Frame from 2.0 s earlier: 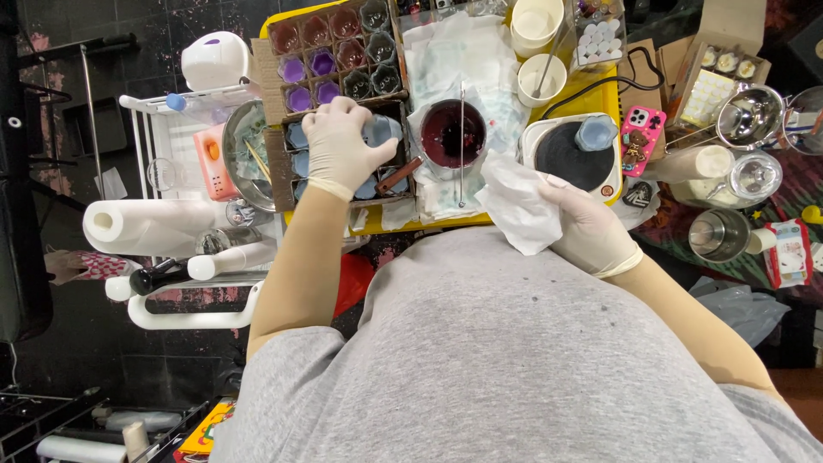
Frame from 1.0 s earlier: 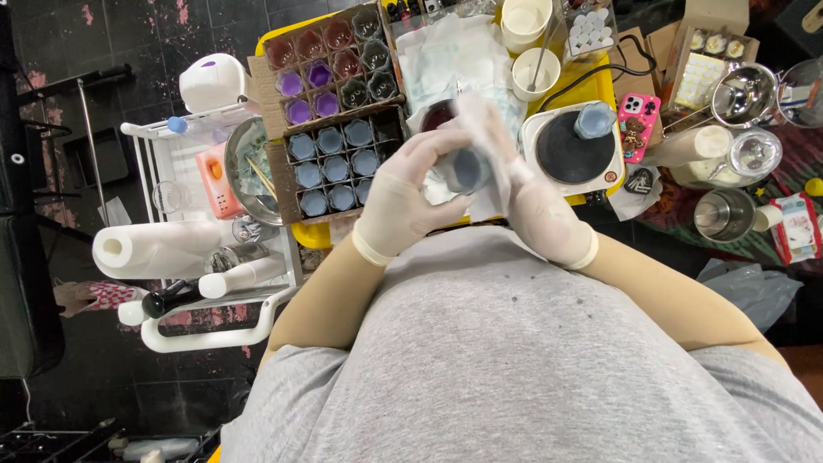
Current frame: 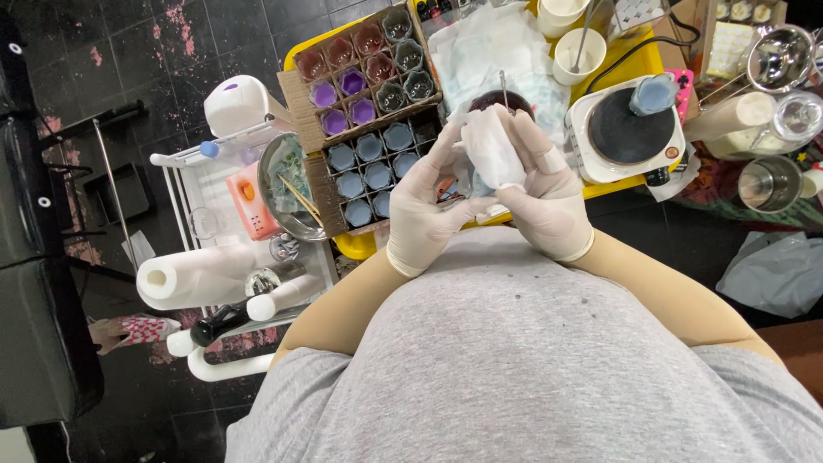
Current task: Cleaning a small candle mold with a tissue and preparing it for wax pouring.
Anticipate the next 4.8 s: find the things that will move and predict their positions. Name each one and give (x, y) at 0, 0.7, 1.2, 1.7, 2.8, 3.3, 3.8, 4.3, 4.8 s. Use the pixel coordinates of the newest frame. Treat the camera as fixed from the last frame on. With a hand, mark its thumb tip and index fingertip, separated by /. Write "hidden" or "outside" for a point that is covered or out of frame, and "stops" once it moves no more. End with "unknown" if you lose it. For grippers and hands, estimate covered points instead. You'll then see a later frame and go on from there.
small blue-gray hexagonal candle mold: (481, 177) (453, 160) (469, 160) (470, 164) (486, 152) (494, 153) (498, 158) (491, 150) (482, 151)
white tissue: (492, 149) (500, 222) (504, 233) (507, 233) (528, 211) (544, 197) (547, 200) (536, 200) (556, 195)
left hand: (494, 206)/(458, 122) (462, 182)/(443, 125) (479, 183)/(462, 138) (477, 184)/(466, 141) (495, 169)/(484, 135) (505, 167)/(490, 135) (507, 167)/(493, 139) (504, 159)/(482, 132) (499, 162)/(475, 135)
right hand: (502, 193)/(518, 118) (495, 216)/(487, 153) (493, 211)/(495, 153) (492, 206)/(493, 155) (515, 176)/(504, 141) (527, 163)/(508, 137) (529, 170)/(509, 140) (523, 174)/(510, 139) (540, 173)/(507, 135)

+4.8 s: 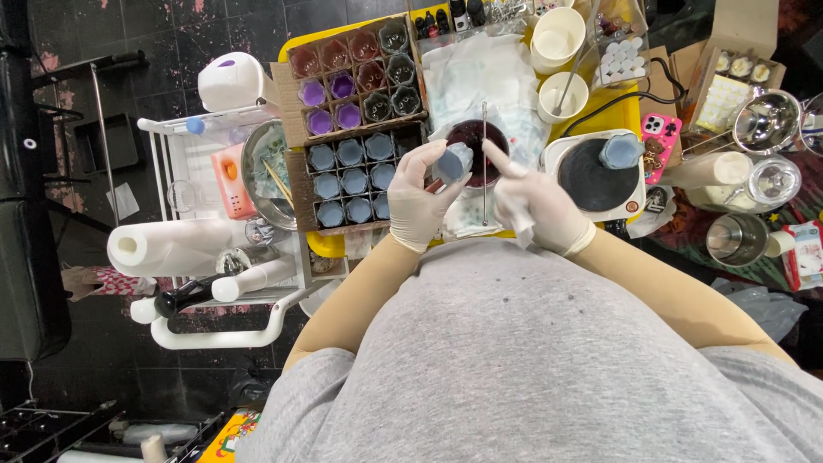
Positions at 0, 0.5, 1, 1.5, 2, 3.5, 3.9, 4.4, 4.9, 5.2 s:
small blue-gray hexagonal candle mold: (451, 163) (464, 159) (471, 160) (433, 152) (434, 149) (452, 156) (451, 158) (455, 150) (441, 156) (440, 160)
white tissue: (516, 216) (499, 223) (518, 221) hidden hidden (485, 222) (484, 221) (490, 219) hidden hidden
left hand: (467, 177)/(446, 147) (482, 174)/(456, 144) (485, 169)/(465, 144) (454, 162)/(426, 135) (452, 164)/(429, 134) (459, 172)/(449, 141) (461, 168)/(449, 140) (465, 164)/(449, 131) (450, 171)/(433, 143) (450, 172)/(433, 145)
right hand: (503, 193)/(478, 151) (486, 208)/(482, 152) (503, 204)/(483, 156) (511, 207)/(521, 152) (518, 216)/(513, 157) (479, 206)/(469, 156) (480, 203)/(466, 155) (487, 200)/(475, 150) (507, 202)/(501, 149) (507, 208)/(497, 159)

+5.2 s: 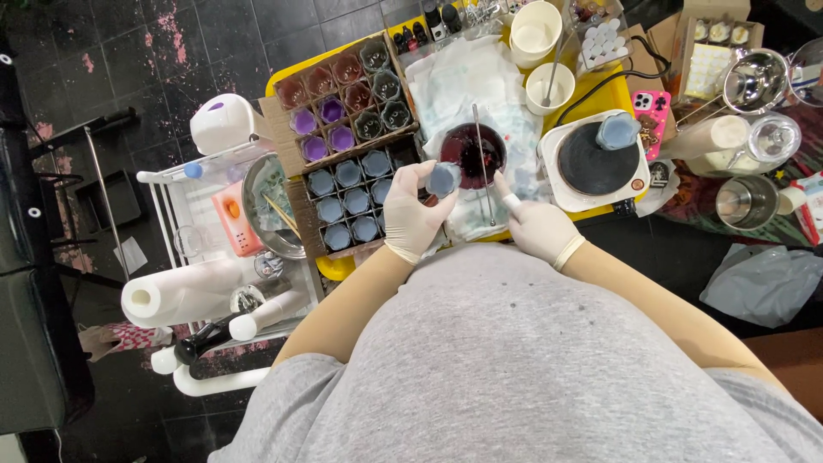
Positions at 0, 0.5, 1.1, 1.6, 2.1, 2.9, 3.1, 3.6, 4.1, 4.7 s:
small blue-gray hexagonal candle mold: (442, 180) (445, 180) (462, 176) (460, 176) (457, 177) (457, 179) (457, 178) (456, 175) (456, 177) (444, 173)
left hand: (454, 190)/(434, 165) (453, 193)/(437, 165) (468, 196)/(459, 163) (475, 191)/(456, 154) (475, 189)/(454, 154) (476, 190)/(460, 155) (477, 189)/(461, 154) (478, 187)/(459, 153) (476, 184)/(455, 153) (462, 183)/(442, 153)
right hand: (515, 216)/(499, 169) (528, 215)/(518, 170) (491, 216)/(483, 163) (489, 214)/(479, 167) (488, 217)/(475, 173) (488, 218)/(475, 174) (488, 218)/(475, 174) (482, 212)/(467, 172) (481, 214)/(464, 175) (503, 203)/(496, 161)

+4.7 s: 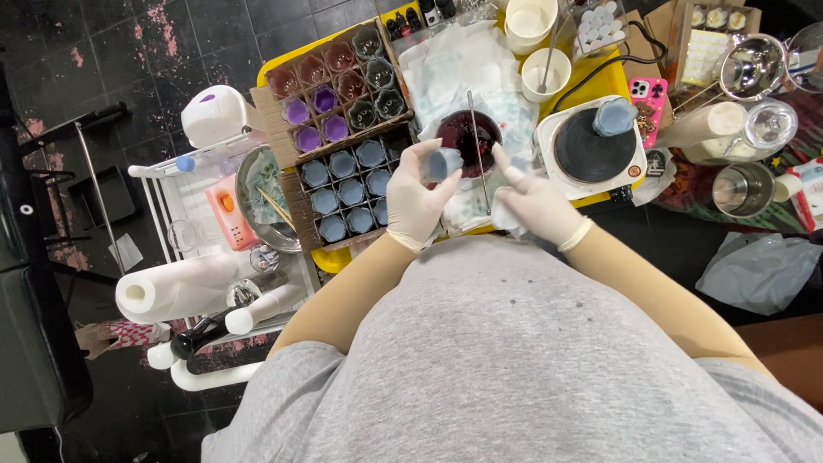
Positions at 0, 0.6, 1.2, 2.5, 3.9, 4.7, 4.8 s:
white tissue: (505, 216) hidden hidden (485, 230) (491, 218) stops
right hand: (502, 194)/(494, 151) (510, 204)/(500, 156) (511, 203)/(501, 153) (476, 216)/(463, 162) (476, 202)/(457, 160) (481, 195)/(457, 162) (481, 195)/(456, 162)

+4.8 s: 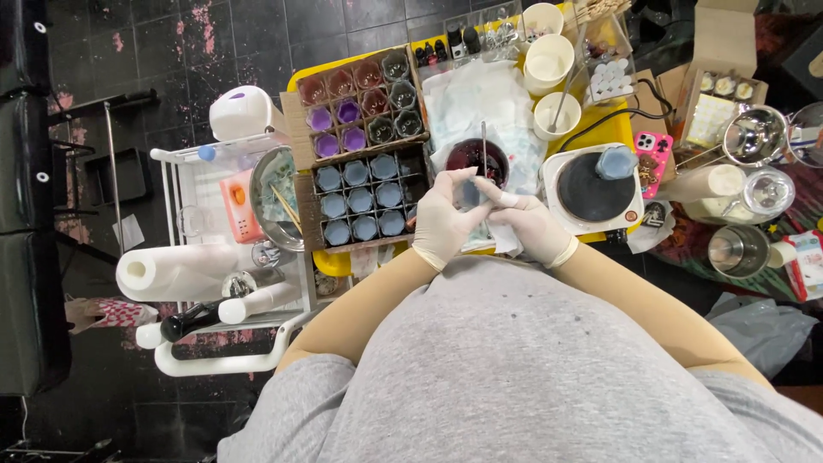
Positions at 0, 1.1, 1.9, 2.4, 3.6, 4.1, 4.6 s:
small blue-gray hexagonal candle mold: (467, 193) (443, 184) (459, 187) (475, 189) (469, 184) (467, 184) (482, 182)
white tissue: (504, 237) (507, 236) (524, 235) (524, 194) (485, 242) (480, 243) (494, 251)
left hand: (494, 200)/(471, 169) (460, 192)/(439, 164) (468, 206)/(457, 169) (480, 209)/(472, 163) (483, 201)/(467, 163) (482, 199)/(466, 163) (494, 202)/(478, 164)
right hand: (496, 218)/(475, 184) (505, 221)/(502, 175) (524, 222)/(545, 178) (528, 187)/(564, 148) (488, 227)/(484, 186) (483, 229)/(475, 190) (491, 228)/(480, 195)

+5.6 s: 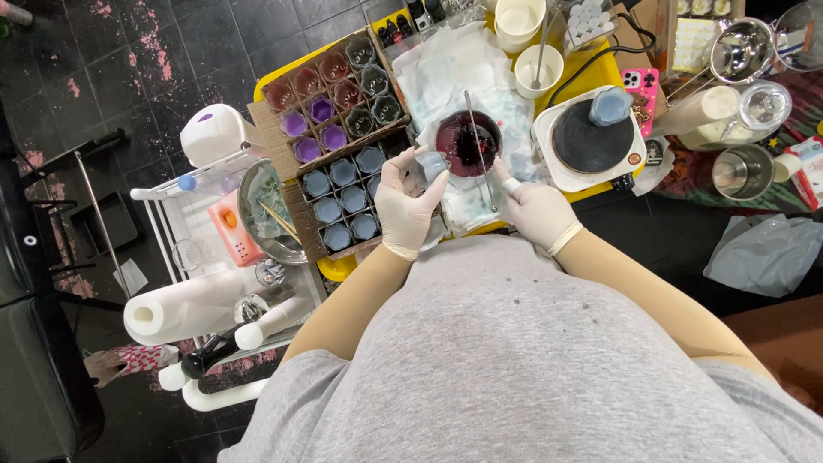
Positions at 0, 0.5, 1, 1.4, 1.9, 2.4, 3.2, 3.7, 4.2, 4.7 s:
small blue-gray hexagonal candle mold: (430, 167) (424, 163) (443, 167) (448, 171) (450, 175) (447, 173) (438, 174) (442, 169) (439, 169) (444, 178)
white tissue: hidden hidden (507, 216) (482, 234) (479, 235) (505, 213) (476, 228) (485, 228) (514, 197) (514, 154)
left hand: (444, 177)/(419, 152) (438, 174)/(409, 146) (453, 181)/(434, 144) (465, 188)/(442, 146) (461, 190)/(439, 151) (463, 191)/(437, 148) (457, 187)/(432, 147) (456, 185)/(435, 145) (453, 186)/(435, 144) (455, 198)/(432, 142)
right hand: (508, 199)/(492, 158) (500, 192)/(503, 142) (507, 196)/(502, 145) (478, 215)/(465, 163) (472, 219)/(452, 171) (497, 192)/(486, 143) (469, 216)/(448, 158) (475, 217)/(447, 179) (505, 182)/(482, 134) (521, 150)/(514, 103)

